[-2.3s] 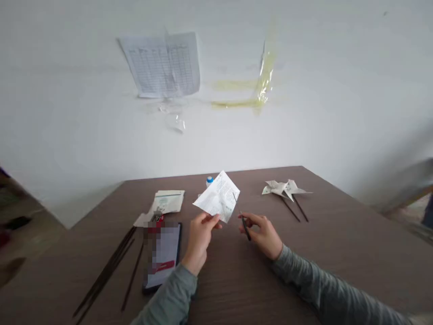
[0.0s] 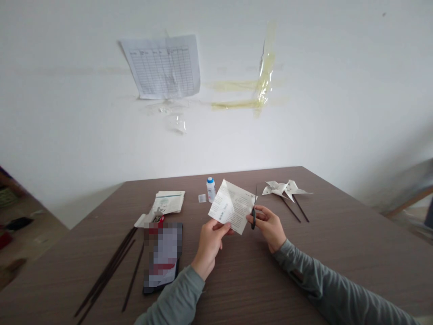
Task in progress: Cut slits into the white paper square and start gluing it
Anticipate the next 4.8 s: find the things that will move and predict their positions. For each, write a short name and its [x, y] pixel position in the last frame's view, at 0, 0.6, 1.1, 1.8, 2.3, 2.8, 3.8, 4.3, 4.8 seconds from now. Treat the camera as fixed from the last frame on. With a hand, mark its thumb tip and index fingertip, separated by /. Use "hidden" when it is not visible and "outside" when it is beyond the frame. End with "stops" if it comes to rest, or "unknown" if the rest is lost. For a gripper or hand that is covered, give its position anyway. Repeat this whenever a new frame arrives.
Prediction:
white printed paper square: [232, 207] [218, 200] [213, 197] [208, 195] stops
black-handled scissors: [254, 211] [249, 219] [242, 229] [238, 236] stops
left hand: [235, 223]/[231, 223] [223, 216]/[218, 216] [219, 213]/[213, 216] [215, 210]/[209, 213] stops
right hand: [242, 214]/[249, 209] [239, 217]/[240, 217] [232, 231]/[233, 230] [230, 246]/[231, 244] stops

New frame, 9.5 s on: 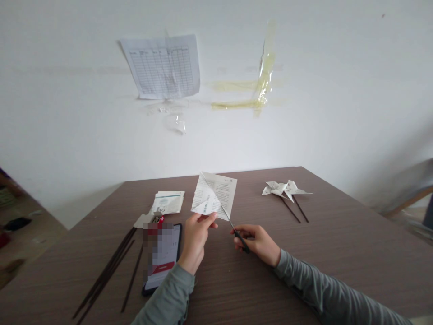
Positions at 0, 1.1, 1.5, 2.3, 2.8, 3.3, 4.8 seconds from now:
white printed paper square: [214, 195] [216, 196] [217, 197] [219, 197] [219, 198] [220, 198] [228, 206]
left hand: [220, 212]/[213, 215] [220, 213]/[215, 216] [223, 214]/[216, 217] [224, 214]/[217, 217] [224, 215]/[218, 218] [225, 215]/[218, 218] [220, 221]/[219, 223]
right hand: [226, 240]/[227, 238] [226, 239]/[227, 237] [225, 239]/[227, 236] [226, 237]/[227, 235] [226, 238]/[228, 236] [226, 237]/[228, 235] [234, 231]/[234, 229]

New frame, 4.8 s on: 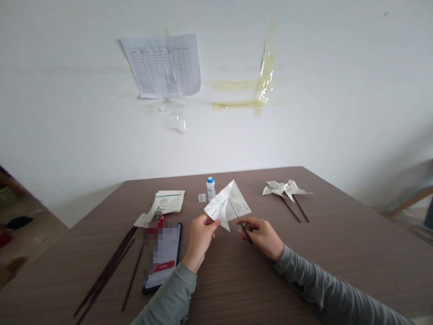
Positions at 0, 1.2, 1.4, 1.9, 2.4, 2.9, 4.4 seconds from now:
white printed paper square: [228, 205] [231, 221] stops
black-handled scissors: [242, 227] [243, 218] [238, 217] [237, 219] [237, 219] [228, 221] [192, 209]
left hand: [220, 220]/[219, 222] [222, 230]/[227, 229] [226, 234]/[231, 229] [227, 234]/[232, 229] [227, 234]/[232, 228] [225, 235]/[232, 236] [183, 215]/[190, 220]
right hand: [234, 231]/[234, 228] [245, 223]/[240, 218] [241, 220]/[236, 217] [244, 219]/[237, 219] [252, 221]/[244, 224] [240, 228]/[235, 230] [242, 229]/[235, 217]

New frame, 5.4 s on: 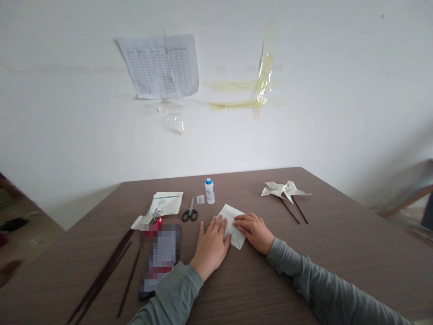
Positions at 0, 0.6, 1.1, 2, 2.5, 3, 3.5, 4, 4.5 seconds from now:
white printed paper square: [233, 225] [233, 225] [233, 225] [233, 225] [233, 225] [233, 225] [233, 225] [221, 228] [222, 228]
white glue bottle with blue top: [210, 190] [210, 190] [210, 190] [210, 190] [210, 190] [212, 192] [232, 194] [234, 197] [244, 198]
left hand: [224, 234]/[228, 221] [224, 236]/[226, 221] [223, 235]/[221, 221] [206, 234]/[201, 220] [205, 235]/[199, 220] [205, 235]/[198, 220] [204, 233]/[199, 220] [209, 238]/[212, 225] [212, 237]/[215, 226]
right hand: [238, 226]/[228, 227] [236, 230]/[228, 216] [243, 225]/[238, 211] [227, 211]/[217, 203] [215, 204]/[203, 198] [217, 205]/[206, 199] [232, 207]/[225, 203] [236, 205]/[226, 201] [247, 205]/[235, 196]

